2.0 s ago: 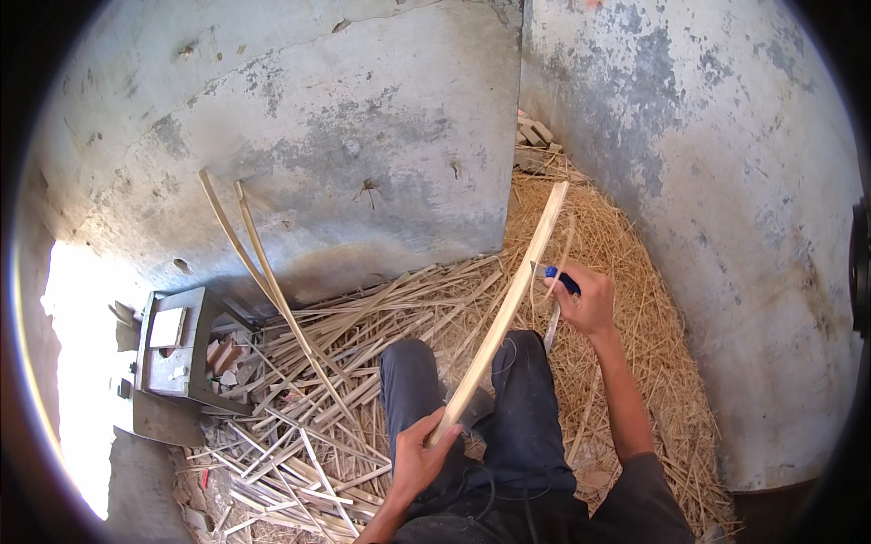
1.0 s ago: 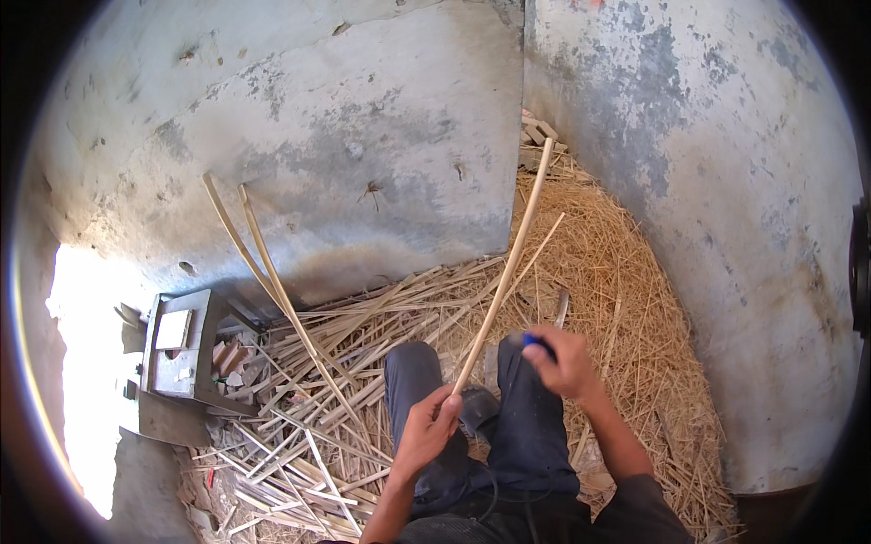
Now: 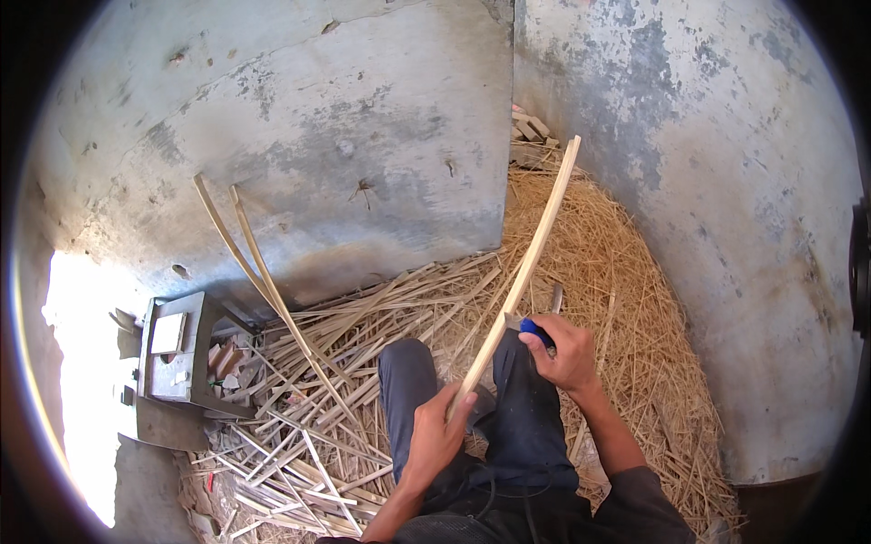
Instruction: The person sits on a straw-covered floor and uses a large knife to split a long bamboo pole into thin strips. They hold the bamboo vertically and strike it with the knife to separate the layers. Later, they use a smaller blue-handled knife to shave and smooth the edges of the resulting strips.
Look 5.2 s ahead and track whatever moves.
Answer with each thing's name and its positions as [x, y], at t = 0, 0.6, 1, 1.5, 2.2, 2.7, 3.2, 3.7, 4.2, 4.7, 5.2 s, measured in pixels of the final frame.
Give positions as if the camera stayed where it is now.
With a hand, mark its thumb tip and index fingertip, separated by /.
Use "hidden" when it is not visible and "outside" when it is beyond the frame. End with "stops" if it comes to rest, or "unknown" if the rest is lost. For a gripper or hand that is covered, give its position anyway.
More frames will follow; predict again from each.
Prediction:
wide split bamboo strip: [508, 310] [507, 343] [492, 348] [487, 332] [484, 339] [486, 343] [497, 338] [527, 326] [541, 317] [524, 291] [523, 288]
blue-handled utility knife: [532, 329] [587, 248] [616, 266] [619, 282] [632, 286] [630, 291] [618, 299] [568, 319] [590, 305] [506, 399] [498, 397]
left hand: [472, 395]/[467, 391] [454, 434]/[452, 430] [439, 440]/[439, 437] [450, 412]/[440, 403] [447, 415]/[438, 405] [450, 415]/[439, 406] [464, 412]/[452, 398] [489, 404]/[473, 362] [479, 414]/[470, 417] [504, 420]/[478, 383] [504, 407]/[482, 377]
right hand: [523, 333]/[532, 320] [578, 247]/[582, 243] [605, 267]/[622, 272] [613, 298]/[623, 271] [624, 301]/[633, 275] [623, 304]/[623, 269] [605, 291]/[592, 296] [543, 315]/[539, 332] [576, 304]/[566, 314] [496, 410]/[504, 385] [490, 405]/[498, 383]

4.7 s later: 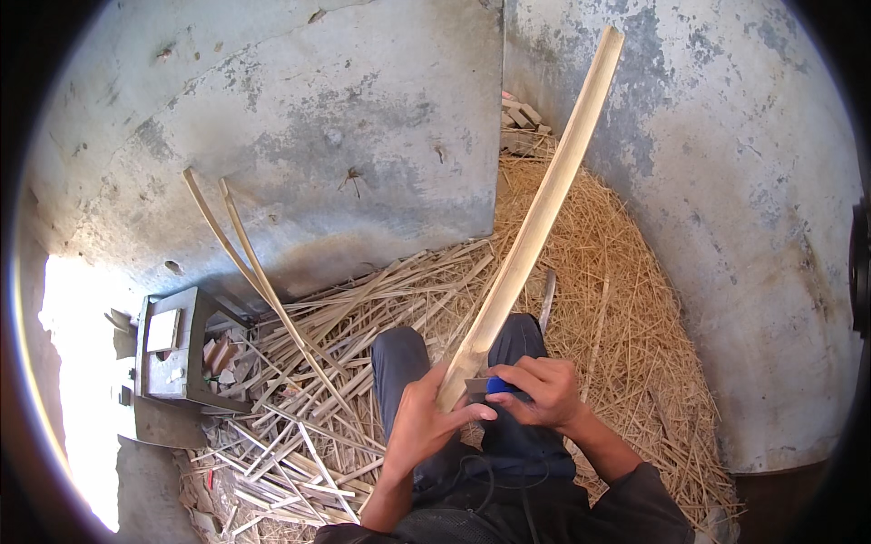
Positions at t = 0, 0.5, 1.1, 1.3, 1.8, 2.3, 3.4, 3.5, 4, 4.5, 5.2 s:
wide split bamboo strip: [513, 276] [512, 272] [502, 272] [498, 273] [503, 276] [503, 280] [489, 281] [489, 281] [488, 290] [485, 299] [471, 311]
blue-handled utility knife: [498, 386] [489, 384] [497, 369] [495, 370] [502, 368] [499, 363] [487, 365] [486, 364] [503, 338] [513, 320] [533, 263]
left hand: [496, 407]/[469, 371] [496, 394]/[473, 364] [473, 390]/[466, 373] [471, 390]/[467, 374] [471, 391]/[468, 382] [463, 386]/[462, 389] [449, 396]/[446, 398] [448, 397]/[446, 399] [448, 404]/[444, 411] [438, 418]/[431, 426] [420, 436]/[414, 444]
right hand: [488, 397]/[495, 372] [481, 393]/[490, 370] [486, 379]/[497, 356] [485, 380]/[496, 357] [490, 379]/[499, 355] [488, 375]/[499, 352] [474, 375]/[486, 352] [475, 375]/[487, 352] [490, 347]/[504, 326] [498, 328]/[511, 310] [518, 265]/[526, 252]

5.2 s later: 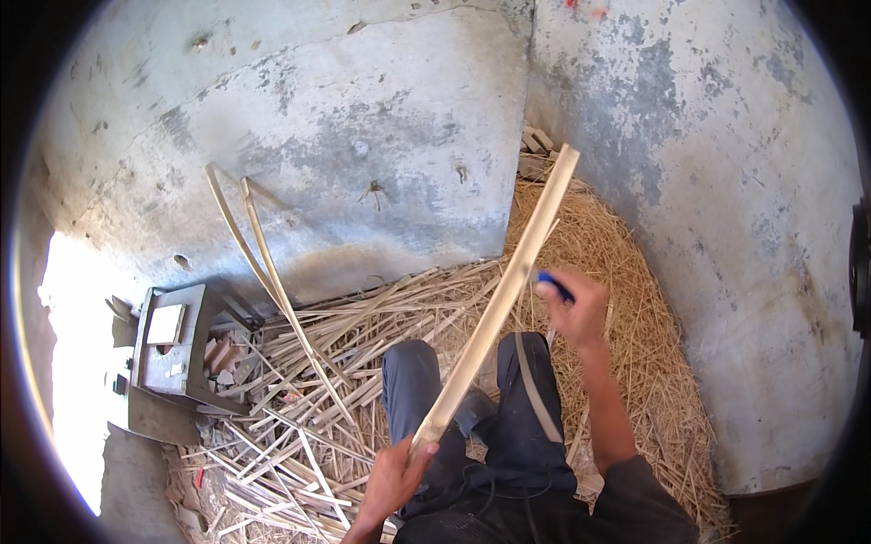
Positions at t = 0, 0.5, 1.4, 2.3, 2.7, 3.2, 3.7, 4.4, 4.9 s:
wide split bamboo strip: [489, 326] [474, 340] [476, 304] [540, 301] [543, 284] [542, 285] [544, 288] [532, 297] [533, 319]
blue-handled utility knife: [551, 283] [568, 215] [611, 314] [560, 332] [526, 378] [528, 372] [528, 373] [520, 375] [573, 320]
left hand: [433, 445]/[425, 453] [424, 455]/[417, 468] [442, 406]/[442, 423] [490, 393]/[478, 397] [495, 396]/[484, 392] [493, 401]/[480, 400] [494, 402]/[484, 396] [480, 414]/[471, 406] [467, 442]/[457, 440]
right hand: [538, 284]/[545, 273] [556, 215]/[563, 208] [610, 292]/[601, 297] [544, 341]/[542, 330] [512, 389]/[524, 368] [513, 386]/[525, 362] [515, 385]/[529, 362] [506, 387]/[524, 364] [564, 319]/[572, 309]

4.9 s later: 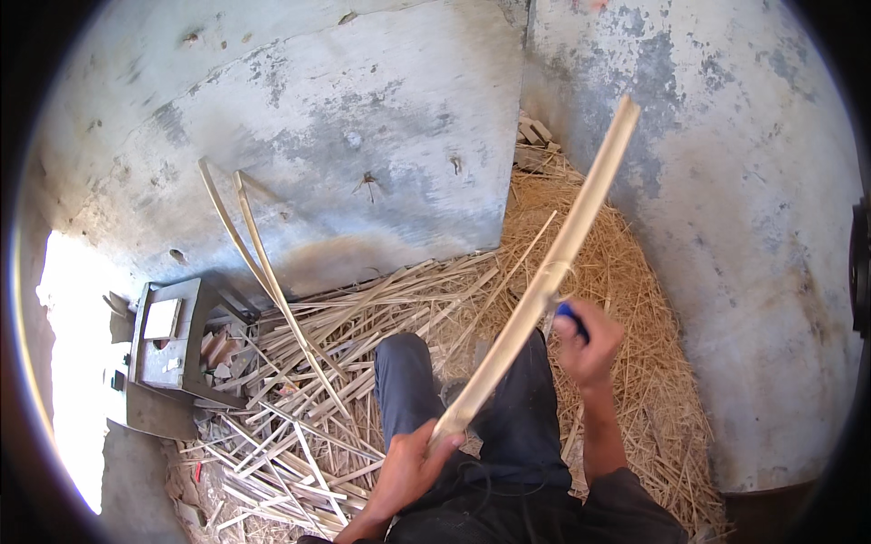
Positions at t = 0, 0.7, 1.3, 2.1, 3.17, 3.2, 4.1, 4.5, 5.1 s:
wide split bamboo strip: [527, 313] [509, 287] [526, 291] [515, 293] [522, 306] [524, 305] [513, 283] [506, 286] [497, 309]
blue-handled utility knife: [568, 314] [520, 367] [503, 380] [502, 373] [550, 331] [550, 330] [499, 375] [496, 373] [540, 297]
left hand: [459, 438]/[448, 436] [467, 416]/[462, 417] [480, 407]/[461, 407] [470, 407]/[452, 410] [479, 398]/[473, 397] [480, 398]/[473, 396] [489, 388]/[473, 381] [481, 387]/[465, 383] [458, 421]/[440, 425]
right hand: [558, 314]/[567, 303] [505, 377]/[520, 359] [487, 393]/[504, 372] [492, 378]/[508, 357] [508, 340]/[510, 330] [511, 339]/[512, 329] [491, 386]/[502, 366] [489, 382]/[502, 364] [531, 302]/[541, 288]

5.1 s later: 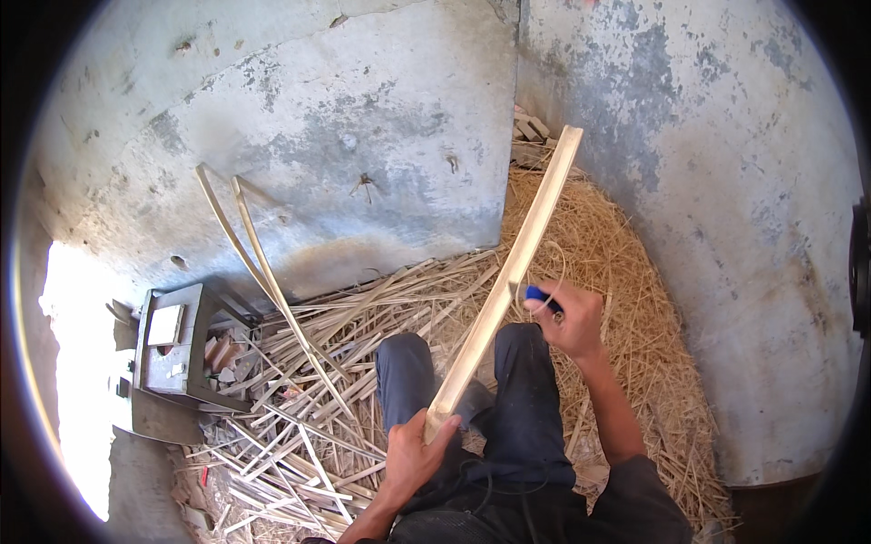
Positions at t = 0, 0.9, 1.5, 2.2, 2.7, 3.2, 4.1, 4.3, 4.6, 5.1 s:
wide split bamboo strip: [495, 307] [454, 336] [521, 282] [512, 277] [505, 280] [500, 303] [480, 301] [493, 309] [500, 310] [533, 292]
blue-handled utility knife: [538, 295] [605, 267] [505, 363] [492, 374] [489, 372] [564, 267] [544, 281] [535, 295] [543, 297] [576, 287]
left hand: [458, 420]/[440, 424] [426, 432]/[412, 433] [480, 383]/[461, 384] [480, 378]/[470, 377] [476, 383]/[464, 378] [456, 416]/[446, 414] [464, 387]/[469, 393] [474, 389]/[476, 397] [483, 383]/[482, 393] [493, 380]/[491, 380]
right hand: [529, 300]/[539, 286] [598, 267]/[605, 270] [490, 374]/[502, 355] [483, 384]/[493, 362] [486, 371]/[498, 353] [555, 267]/[557, 265] [527, 277]/[513, 279] [505, 300]/[501, 296] [510, 305]/[511, 301] [540, 289]/[541, 283]

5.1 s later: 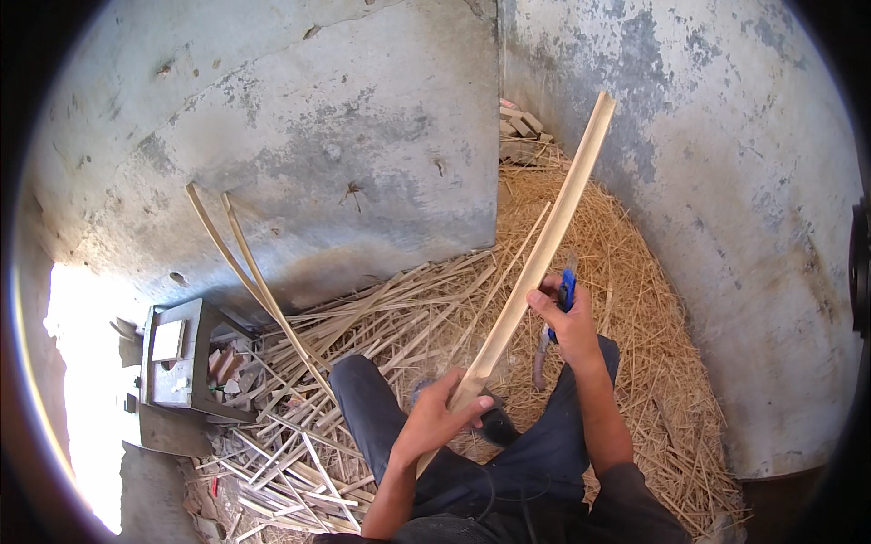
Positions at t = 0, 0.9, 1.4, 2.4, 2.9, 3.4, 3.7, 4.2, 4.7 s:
wide split bamboo strip: [521, 296] [502, 278] [495, 282] [482, 304] [490, 284] [490, 289] [471, 301] [455, 338] [457, 413]
blue-handled utility knife: [566, 290] [490, 370] [491, 362] [518, 304] [516, 317] [512, 331] [496, 335] [515, 248] [598, 187]
left hand: [484, 387]/[483, 387] [474, 383]/[464, 373] [468, 385]/[451, 389] [454, 407]/[442, 411] [451, 402]/[447, 384] [468, 379]/[471, 386] [458, 392]/[459, 403] [443, 427]/[446, 437] [426, 473]/[429, 481]
right hand: [528, 293]/[530, 287] [480, 381]/[487, 360] [478, 373]/[488, 353] [505, 310]/[515, 298] [500, 326]/[515, 309] [498, 341]/[511, 321] [491, 338]/[504, 321] [500, 253]/[511, 244] [574, 179]/[583, 188]

